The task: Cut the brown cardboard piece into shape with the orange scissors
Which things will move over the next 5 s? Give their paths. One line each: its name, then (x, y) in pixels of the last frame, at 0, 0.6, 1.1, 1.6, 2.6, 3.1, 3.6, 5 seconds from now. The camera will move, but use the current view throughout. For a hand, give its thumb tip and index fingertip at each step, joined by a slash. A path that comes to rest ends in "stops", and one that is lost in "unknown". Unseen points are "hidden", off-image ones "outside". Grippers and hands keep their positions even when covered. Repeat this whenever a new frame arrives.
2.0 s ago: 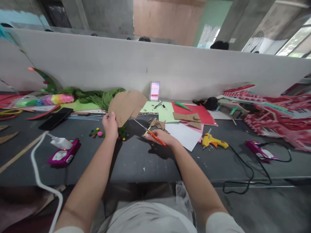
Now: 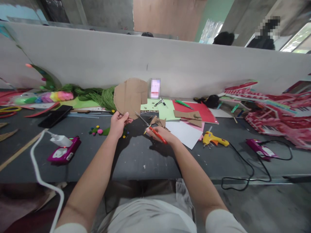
right hand: (144, 132)/(154, 137) (144, 132)/(152, 138) (145, 132)/(153, 138) (144, 131)/(153, 139) (144, 133)/(153, 138) (143, 132)/(151, 139) (142, 132)/(151, 140) (141, 126)/(146, 138)

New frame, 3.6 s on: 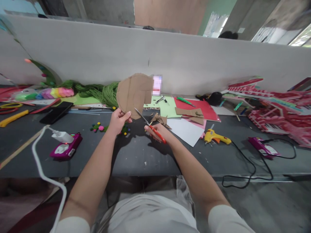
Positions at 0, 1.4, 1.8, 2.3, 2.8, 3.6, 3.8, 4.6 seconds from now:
left hand: (133, 113)/(129, 113) (135, 114)/(131, 114) (136, 114)/(132, 113) (136, 113)/(132, 113) (138, 113)/(133, 114) (137, 114)/(136, 115) (128, 109)/(127, 107) (130, 111)/(128, 109)
right hand: (143, 129)/(152, 137) (142, 122)/(147, 135) (142, 123)/(148, 136) (141, 124)/(147, 135) (141, 123)/(147, 135) (142, 121)/(146, 134) (141, 123)/(147, 136) (140, 126)/(147, 138)

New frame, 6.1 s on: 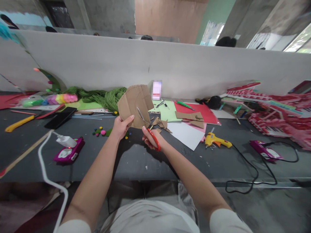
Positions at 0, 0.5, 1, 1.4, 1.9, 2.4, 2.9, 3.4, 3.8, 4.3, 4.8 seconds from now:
large brown cardboard piece: (135, 105) (135, 105) (134, 105) (132, 108) (131, 107) (132, 107) (115, 104) (142, 121) (154, 112) (135, 102) (137, 105)
orange-handled scissors: (147, 127) (147, 128) (147, 128) (146, 130) (146, 130) (148, 130) (146, 133) (163, 119) (175, 118) (159, 119) (168, 118)
left hand: (135, 117)/(133, 114) (135, 116)/(133, 114) (134, 116)/(132, 113) (129, 114)/(126, 111) (128, 114)/(126, 111) (129, 115)/(128, 112) (112, 109)/(110, 107) (136, 121)/(135, 119) (147, 124)/(146, 120) (130, 113)/(127, 113) (126, 112)/(123, 111)
right hand: (141, 127)/(144, 140) (141, 127)/(145, 140) (138, 135)/(146, 142) (138, 137)/(147, 143) (138, 135)/(145, 141) (140, 134)/(145, 142) (141, 137)/(149, 144) (153, 122)/(158, 127) (163, 116)/(167, 122) (154, 118)/(154, 127) (161, 112)/(160, 121)

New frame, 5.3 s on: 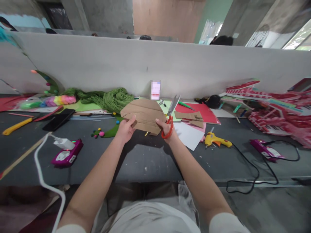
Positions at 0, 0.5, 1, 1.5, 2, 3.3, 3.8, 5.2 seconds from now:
large brown cardboard piece: (143, 115) (143, 114) (146, 113) (146, 113) (145, 112) (148, 111) (161, 105) (125, 99)
orange-handled scissors: (170, 116) (169, 117) (173, 117) (174, 116) (173, 115) (174, 117) (187, 116) (157, 124)
left hand: (137, 116)/(136, 115) (138, 117)/(139, 118) (133, 114)/(133, 116) (145, 126)/(145, 122) (143, 130)/(146, 125) (147, 120)/(150, 125) (150, 126)/(151, 129) (122, 112)/(120, 111)
right hand: (156, 120)/(157, 116) (155, 119)/(156, 116) (158, 118)/(159, 115) (161, 117)/(164, 116) (160, 117)/(161, 115) (160, 117)/(163, 116) (171, 113)/(175, 112) (150, 130)/(156, 134)

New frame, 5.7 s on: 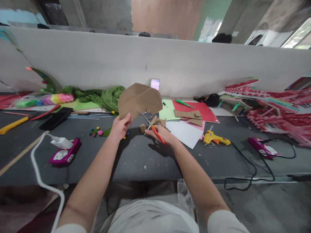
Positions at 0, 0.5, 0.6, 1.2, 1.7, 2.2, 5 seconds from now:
large brown cardboard piece: (139, 100) (142, 102) (142, 102) (141, 101) (141, 102) (142, 103) (146, 115)
left hand: (132, 114)/(129, 113) (135, 116)/(132, 115) (135, 116)/(131, 116) (134, 115)/(131, 115) (135, 116)/(132, 116) (134, 116)/(132, 116) (140, 118)/(143, 116)

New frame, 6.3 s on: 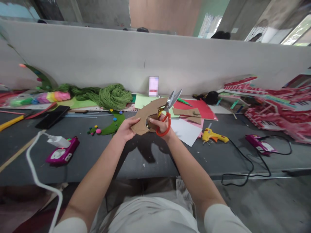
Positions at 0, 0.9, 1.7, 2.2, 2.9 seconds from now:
large brown cardboard piece: (146, 115) (147, 110) (129, 105) (125, 103) (131, 107)
orange-handled scissors: (166, 111) (164, 118) (166, 114) (146, 129) (149, 130)
left hand: (141, 119)/(145, 116) (142, 118)/(137, 108) (130, 114)/(125, 110) (127, 112)/(127, 108) (134, 116)/(131, 111)
right hand: (149, 119)/(150, 115) (149, 121)/(151, 117) (154, 120)/(160, 121) (142, 133)/(147, 132) (143, 135)/(146, 134)

